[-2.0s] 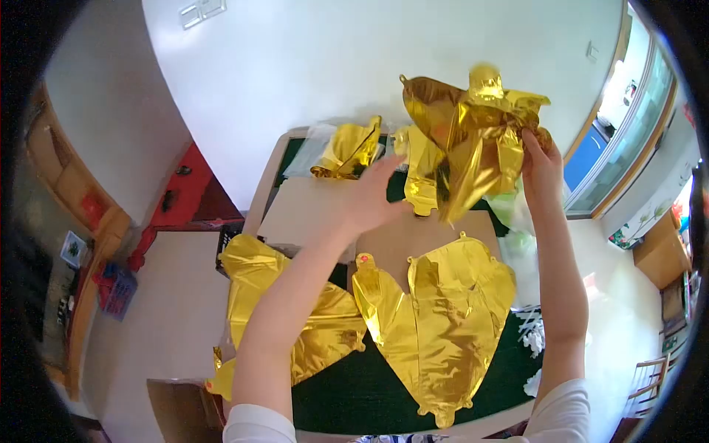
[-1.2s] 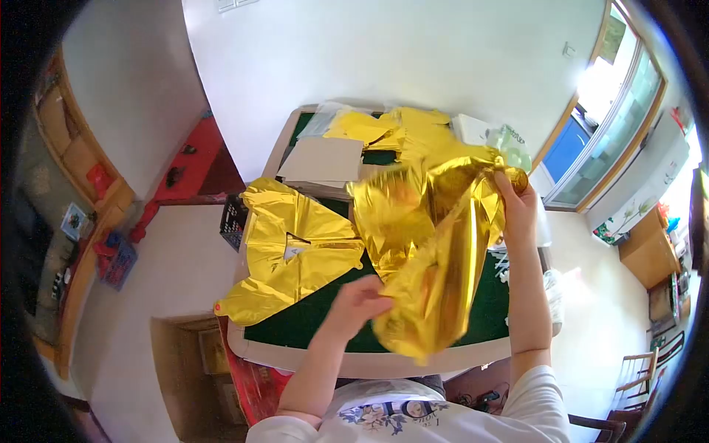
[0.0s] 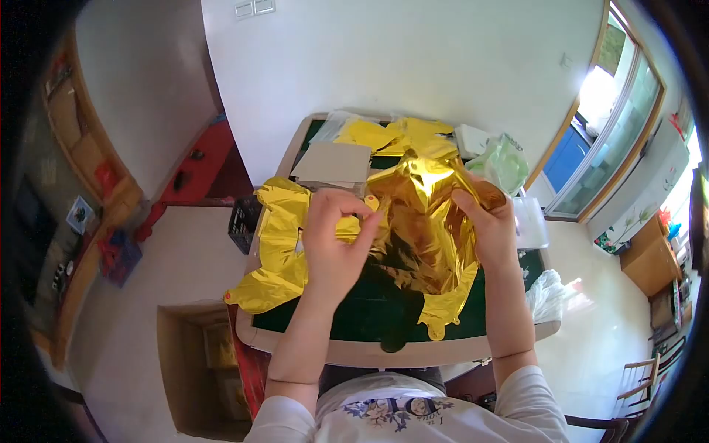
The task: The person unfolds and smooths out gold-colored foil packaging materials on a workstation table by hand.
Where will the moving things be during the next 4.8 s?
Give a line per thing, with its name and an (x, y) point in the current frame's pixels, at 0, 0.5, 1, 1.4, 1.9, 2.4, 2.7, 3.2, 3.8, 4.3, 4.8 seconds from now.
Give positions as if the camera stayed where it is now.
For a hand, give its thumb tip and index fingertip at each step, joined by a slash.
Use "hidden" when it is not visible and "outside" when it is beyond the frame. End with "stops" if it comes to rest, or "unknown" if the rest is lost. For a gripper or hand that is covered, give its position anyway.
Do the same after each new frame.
gold foil balloon: (423, 227) (376, 204) (411, 215) (420, 197) (388, 201) (473, 199) (471, 197) (464, 199) (459, 175) (451, 145) (442, 138)
left hand: (373, 221)/(359, 187) (396, 226)/(380, 198) (346, 171)/(360, 177) (422, 226)/(421, 202) (398, 214)/(399, 203) (391, 270)/(349, 203) (383, 267)/(351, 201) (416, 172)/(422, 173) (433, 146)/(426, 141) (413, 94)/(410, 109) (423, 85)/(418, 99)
right hand: (453, 198)/(452, 173) (410, 246)/(394, 224) (467, 179)/(469, 172) (440, 213)/(453, 223) (408, 280)/(418, 216) (517, 194)/(517, 178) (531, 177)/(517, 161) (512, 182)/(510, 161) (498, 150)/(492, 145) (505, 115)/(496, 120) (499, 106)/(485, 116)

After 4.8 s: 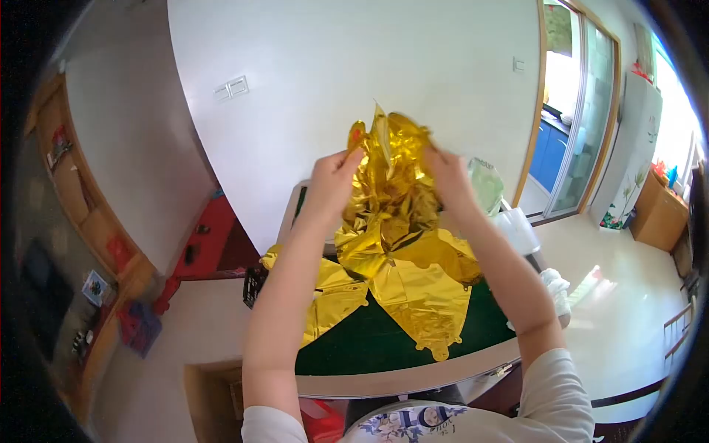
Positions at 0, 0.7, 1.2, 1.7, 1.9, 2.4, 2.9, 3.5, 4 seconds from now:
gold foil balloon: (385, 188) (393, 188) (377, 197) (352, 222) (346, 200) (385, 192) (368, 251) (385, 219) (325, 132)
left hand: (358, 151)/(362, 162) (382, 161)/(356, 139) (348, 141)/(351, 141) (290, 132)/(289, 136) (304, 128)/(302, 132) (373, 193)/(364, 172) (344, 230)/(355, 224) (339, 200)/(332, 171) (308, 121)/(317, 120)
right hand: (424, 147)/(420, 158) (408, 155)/(401, 156) (430, 143)/(424, 137) (464, 118)/(468, 127) (453, 113)/(455, 123) (362, 207)/(369, 202) (427, 242)/(423, 227) (421, 176)/(419, 158) (345, 186)/(324, 148)

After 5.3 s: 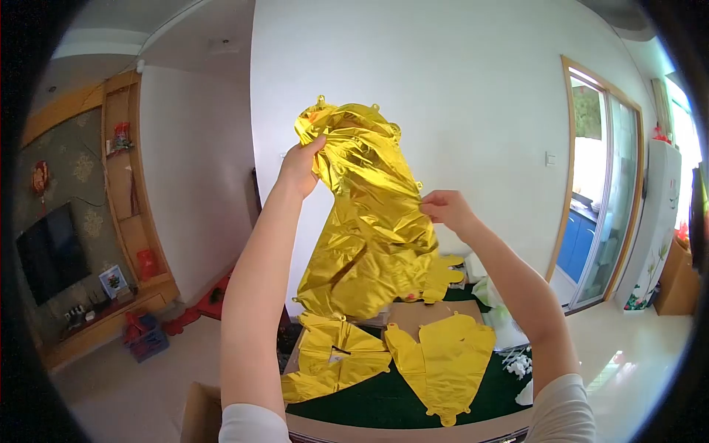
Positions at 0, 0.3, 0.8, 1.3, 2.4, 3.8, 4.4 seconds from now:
gold foil balloon: (366, 205) (373, 198) (382, 209) (370, 250) (393, 321) (406, 295) (369, 266)
left hand: (320, 135)/(325, 134) (324, 138)/(328, 137) (363, 155)/(370, 160) (347, 196)/(351, 204) (391, 285)/(403, 283) (364, 265)/(366, 266) (343, 244)/(349, 243)
right hand: (419, 207)/(420, 208) (431, 195)/(431, 194) (395, 206)/(396, 200) (411, 192)/(409, 189) (404, 298)/(410, 294) (442, 264)/(427, 261) (446, 253)/(439, 256)

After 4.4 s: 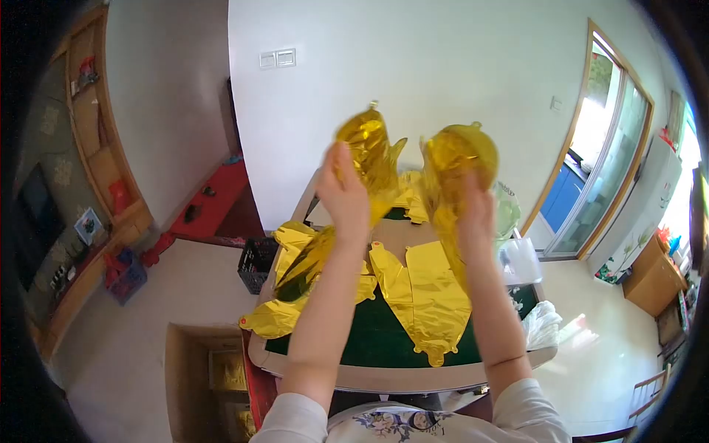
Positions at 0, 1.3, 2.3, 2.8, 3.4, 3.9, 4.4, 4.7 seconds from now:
gold foil balloon: (371, 177) (346, 240) (346, 312) (347, 311) (342, 310) (339, 319) (337, 306) (366, 325)
left hand: (340, 146)/(347, 146) (297, 172)/(305, 170) (341, 387)/(346, 393) (338, 385)/(344, 388) (337, 390)/(342, 388) (316, 393)/(319, 385) (334, 368)/(353, 364) (317, 330)/(342, 318)
right hand: (468, 173)/(456, 175) (362, 291)/(359, 286) (369, 353)/(370, 345) (404, 283)/(403, 280) (345, 288)/(343, 282) (334, 355)/(330, 341) (367, 330)/(367, 322) (426, 330)/(430, 325)

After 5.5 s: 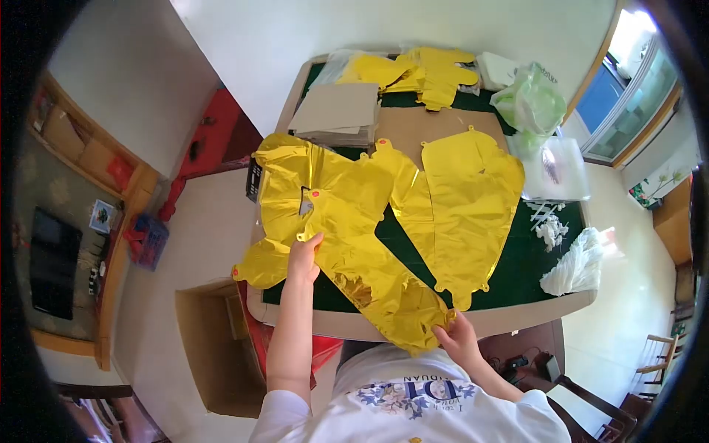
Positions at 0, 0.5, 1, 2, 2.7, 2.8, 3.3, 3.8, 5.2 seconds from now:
gold foil balloon: (360, 253) (396, 225) (466, 174) (462, 211) (463, 201) (463, 201) (463, 206) stops
left hand: (320, 233)/(320, 224) (337, 169)/(338, 160) (422, 135)/(419, 117) (442, 236)/(444, 220) (473, 257)/(475, 237) (475, 280)/(480, 258) (463, 292)/(471, 276) (458, 285)/(463, 278) (381, 179)/(373, 166)
right hand: (433, 328)/(439, 322) (448, 317)/(454, 313) (489, 275)/(492, 274) (500, 263)/(499, 263) (500, 233)/(499, 222) unknown

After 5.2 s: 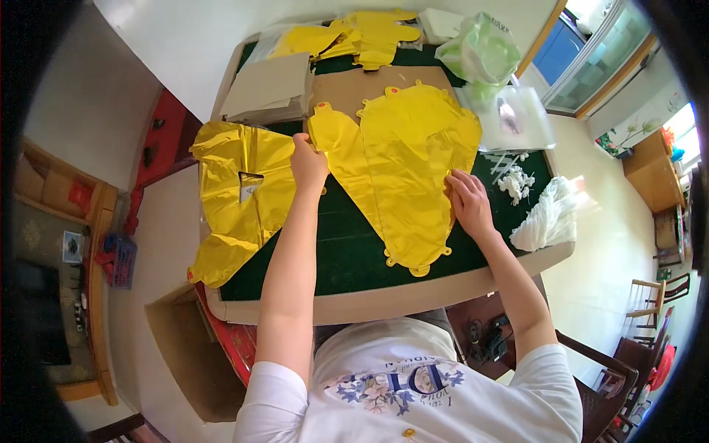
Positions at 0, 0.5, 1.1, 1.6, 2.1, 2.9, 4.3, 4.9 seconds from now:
left hand: (319, 150)/(308, 137) (409, 285)/(413, 278) (417, 294)/(420, 278) (423, 241)/(428, 217) (419, 269)/(429, 251) (419, 197)/(413, 170) (423, 194)/(414, 162) (416, 197)/(405, 167)

